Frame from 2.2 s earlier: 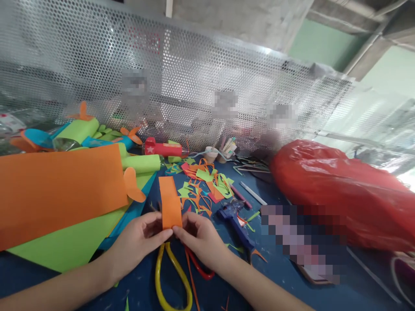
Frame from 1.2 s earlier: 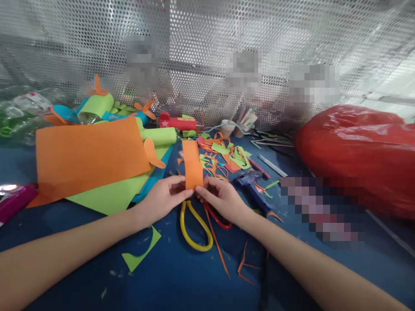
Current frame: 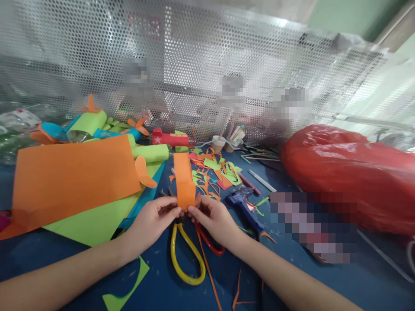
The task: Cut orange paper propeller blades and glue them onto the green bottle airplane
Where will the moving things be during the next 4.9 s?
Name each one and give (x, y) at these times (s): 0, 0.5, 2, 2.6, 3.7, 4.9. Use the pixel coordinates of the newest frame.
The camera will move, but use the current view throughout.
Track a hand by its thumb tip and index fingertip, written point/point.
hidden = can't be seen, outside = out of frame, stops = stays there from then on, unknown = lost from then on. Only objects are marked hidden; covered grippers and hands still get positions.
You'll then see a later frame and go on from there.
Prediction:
orange paper strip: (184, 181) (185, 180) (182, 190) (189, 198) (195, 208) (194, 203)
left hand: (183, 208)/(187, 206) (182, 204)/(183, 204) (180, 199)/(185, 201) (186, 221)/(196, 220) (191, 216)/(192, 233) (190, 217)/(194, 220)
right hand: (187, 206)/(192, 213) (187, 203)/(190, 214) (186, 217)/(186, 195) (193, 199)/(198, 204) (203, 191)/(206, 191) (205, 187)/(206, 188)

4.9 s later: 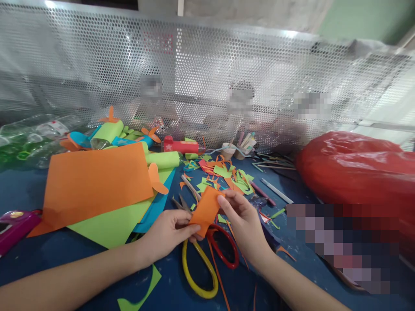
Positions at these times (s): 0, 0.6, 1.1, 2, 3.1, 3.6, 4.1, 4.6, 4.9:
orange paper strip: (206, 212) (196, 198) (196, 195) (192, 195) (189, 226) (189, 195) (192, 193) (188, 209) (199, 203)
left hand: (201, 226)/(205, 230) (199, 216)/(202, 214) (200, 216)/(205, 207) (201, 219)/(202, 207) (197, 220)/(200, 214) (199, 216)/(201, 212) (193, 214)/(200, 208) (191, 204)/(195, 203) (186, 199)/(199, 210)
right hand: (217, 196)/(217, 197) (195, 223)/(196, 227) (199, 216)/(196, 223) (202, 213)/(200, 223) (201, 216)/(203, 217) (202, 214)/(205, 207) (208, 208)/(205, 203) (197, 224)/(200, 203) (221, 197)/(212, 193)

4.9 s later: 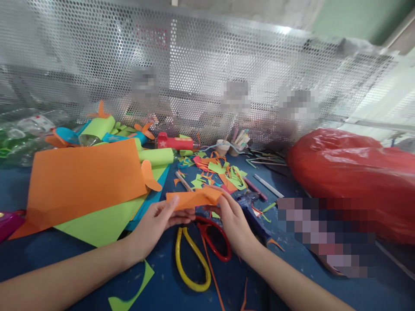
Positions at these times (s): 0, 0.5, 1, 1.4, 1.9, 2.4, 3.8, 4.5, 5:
orange paper strip: (193, 199) (196, 238) (175, 201) (169, 197) (203, 256) (189, 250) (192, 253) stops
scissors with yellow and red handles: (195, 238) (195, 238) (193, 237) (200, 211) (212, 192) (213, 202) (216, 198) stops
beige pen: (184, 182) (184, 182) (184, 182) (184, 182) (184, 182) (184, 182) (201, 215) (204, 233) (203, 233)
left hand: (180, 194)/(193, 205) (195, 219)/(187, 201) (174, 191)/(178, 191) (168, 180)/(171, 176) (196, 239)/(202, 247) (185, 226)/(187, 237) (186, 233)/(190, 233) (185, 246)/(194, 245) (187, 242)/(191, 248)
right hand: (215, 192)/(206, 188) (201, 200)/(197, 217) (190, 255)/(194, 225) (206, 223)/(207, 210) (202, 205)/(195, 200) (210, 201)/(203, 188) (204, 205)/(207, 213) (191, 230)/(199, 240) (191, 225)/(199, 232)

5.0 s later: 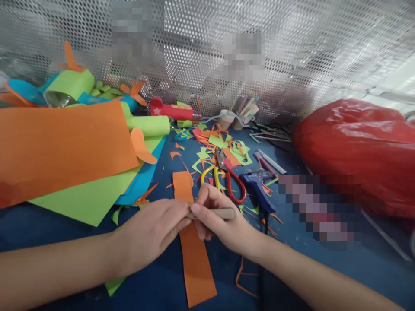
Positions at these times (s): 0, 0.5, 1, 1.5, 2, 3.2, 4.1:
orange paper strip: (193, 242) (193, 242) (194, 238) (192, 201) (190, 240) stops
beige pen: (210, 213) (226, 194) (236, 174) (229, 169) (220, 187) (204, 193) (203, 194)
left hand: (187, 217)/(191, 222) (185, 210)/(189, 198) (184, 218)/(203, 227) (200, 194)/(191, 195) (193, 216)/(182, 216) (187, 238)/(191, 214) (187, 239)/(192, 212)
right hand: (192, 201)/(201, 208) (227, 173)/(226, 187) (238, 160)/(234, 170) (228, 165)/(226, 166) (200, 192)/(209, 183) (199, 186)/(207, 192) (199, 188)/(207, 195)

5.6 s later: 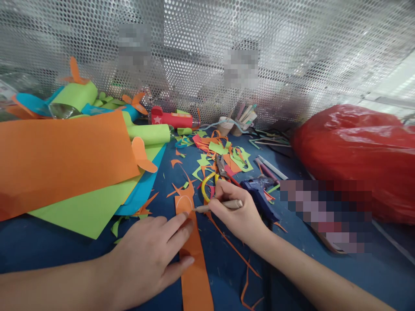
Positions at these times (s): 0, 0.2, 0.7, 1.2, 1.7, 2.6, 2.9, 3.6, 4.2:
beige pen: (218, 206) (223, 195) (206, 207) (204, 207) (205, 208) (217, 201) (220, 193) (210, 210) (199, 204)
left hand: (186, 249)/(193, 225) (187, 249)/(189, 234) (189, 252)/(190, 229) (189, 252)/(190, 229) (189, 254)/(190, 229) (189, 252)/(190, 229) (185, 248)/(191, 226) (170, 211)/(181, 208) (175, 206)/(182, 193)
right hand: (213, 202)/(225, 206) (217, 187)/(226, 194) (200, 198)/(209, 206) (198, 200)/(207, 209) (202, 199)/(210, 206) (213, 191)/(222, 200) (219, 180)/(227, 191) (209, 191)/(219, 204) (208, 185)/(210, 197)

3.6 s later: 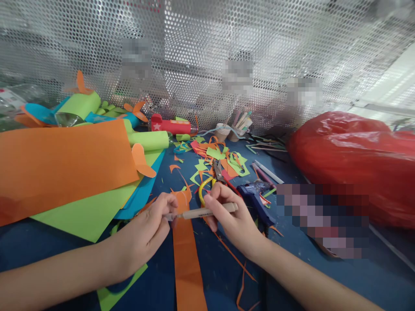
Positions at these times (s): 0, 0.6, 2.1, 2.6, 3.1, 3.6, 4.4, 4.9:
orange paper strip: (186, 253) (186, 253) (186, 253) (184, 244) (182, 196) (190, 196) (181, 196) (178, 195)
scissors with yellow and red handles: (217, 181) (217, 181) (217, 181) (220, 188) (238, 171) (231, 186) stops
beige pen: (205, 212) (195, 207) (216, 165) (210, 163) (210, 163) hidden hidden hidden
left hand: (167, 214)/(178, 211) (172, 210)/(179, 196) (185, 221)/(172, 198) (191, 204)/(192, 181) (188, 160)/(189, 164) (195, 152)/(198, 156) (194, 153)/(194, 159) (195, 152)/(193, 158)
right hand: (204, 194)/(214, 207) (203, 188)/(205, 200) (213, 191)/(222, 178) (216, 192)/(224, 182) (219, 177)/(224, 185) (222, 190)/(210, 206) (221, 206)/(215, 209) (221, 202)/(220, 211)

